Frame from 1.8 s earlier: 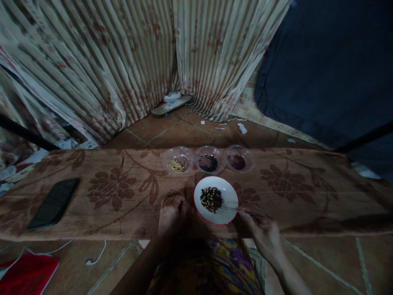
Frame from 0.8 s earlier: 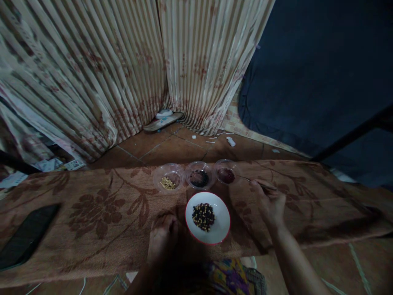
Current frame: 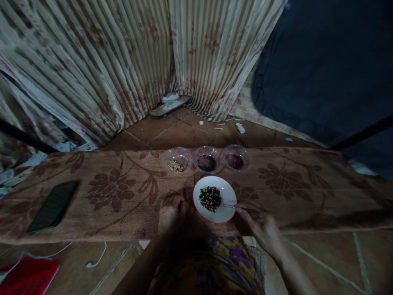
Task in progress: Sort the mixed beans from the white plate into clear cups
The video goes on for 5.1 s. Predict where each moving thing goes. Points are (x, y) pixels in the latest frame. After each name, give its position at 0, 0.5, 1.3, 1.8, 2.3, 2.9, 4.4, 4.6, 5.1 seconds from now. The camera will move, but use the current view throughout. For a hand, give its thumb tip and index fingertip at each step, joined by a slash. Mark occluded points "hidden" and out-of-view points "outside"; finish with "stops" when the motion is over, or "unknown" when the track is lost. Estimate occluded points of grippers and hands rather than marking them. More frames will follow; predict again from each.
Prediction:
metal tweezers: (241, 207) (240, 208) (242, 202) (265, 163) (241, 201) (239, 203) (273, 179) (266, 164) (240, 202)
right hand: (239, 210)/(235, 211) (237, 210)/(232, 210) (244, 205)/(239, 204) (264, 163)/(259, 163) (240, 202)/(235, 201) (237, 204)/(233, 204) (259, 177)/(256, 176) (264, 164)/(261, 164) (237, 202)/(234, 201)

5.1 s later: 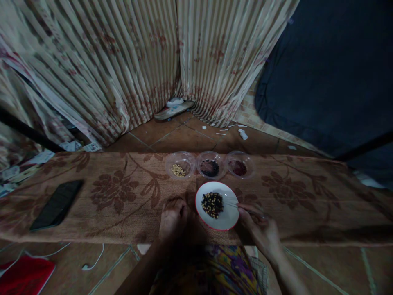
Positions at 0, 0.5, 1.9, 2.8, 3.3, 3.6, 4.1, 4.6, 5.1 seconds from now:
metal tweezers: (243, 209) (243, 210) (232, 209) (252, 213) (232, 207) (247, 206) (248, 206) (238, 218) (245, 216)
left hand: (185, 207)/(186, 210) (184, 207)/(186, 211) (183, 207)/(184, 210) (189, 207)/(190, 207) (207, 214)/(202, 204) (208, 220)/(203, 205) stops
right hand: (240, 210)/(236, 208) (240, 211)/(236, 210) (227, 208)/(221, 207) (250, 213)/(240, 210) (230, 206)/(222, 206) (246, 206)/(239, 204) (244, 207)/(239, 204) (231, 216)/(227, 217) (243, 218)/(240, 216)

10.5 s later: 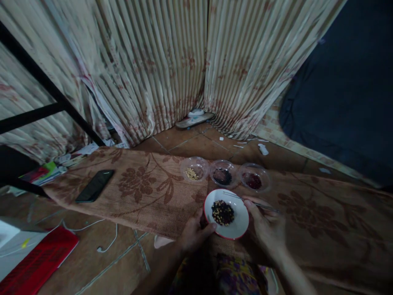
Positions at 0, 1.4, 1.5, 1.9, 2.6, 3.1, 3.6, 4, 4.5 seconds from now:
metal tweezers: (255, 204) (255, 232) (254, 231) (250, 230) stops
right hand: (245, 199)/(243, 199) (247, 231)/(244, 227) (246, 231)/(243, 227) (243, 230)/(241, 227) (243, 230)/(239, 226) (242, 230)/(239, 225) stops

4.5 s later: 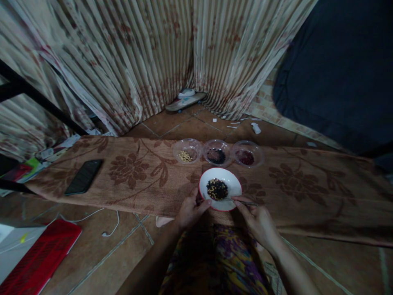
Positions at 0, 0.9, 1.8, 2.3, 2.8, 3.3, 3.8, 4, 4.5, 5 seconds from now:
metal tweezers: (240, 202) (239, 178) (250, 190) (247, 195) (244, 197) (244, 197) (245, 198) (245, 197) (237, 176) (221, 153)
right hand: (236, 202)/(229, 199) (237, 177)/(231, 180) (246, 188)/(244, 187) (243, 197)/(239, 195) (240, 197)/(237, 196) (240, 196)/(237, 196) (240, 197)/(236, 196) (241, 197)/(237, 196) (232, 176)/(229, 174) (216, 154)/(213, 154)

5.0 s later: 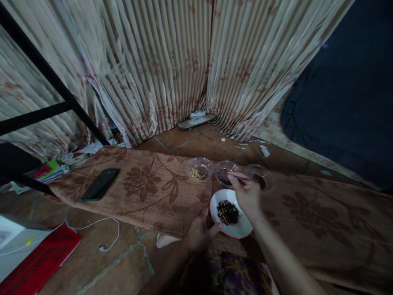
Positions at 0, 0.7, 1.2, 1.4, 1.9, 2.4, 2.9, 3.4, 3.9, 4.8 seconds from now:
metal tweezers: (236, 175) (261, 223) (258, 222) (258, 222) (263, 223) (252, 178) (269, 211) (259, 220) (257, 219) (255, 218)
right hand: (231, 176)/(227, 175) (257, 222)/(253, 219) (254, 221)/(250, 218) (254, 220)/(249, 218) (259, 221)/(254, 218) (255, 181)/(249, 180) (261, 208)/(258, 206) (255, 218)/(250, 216) (252, 218)/(248, 216) (250, 217)/(246, 215)

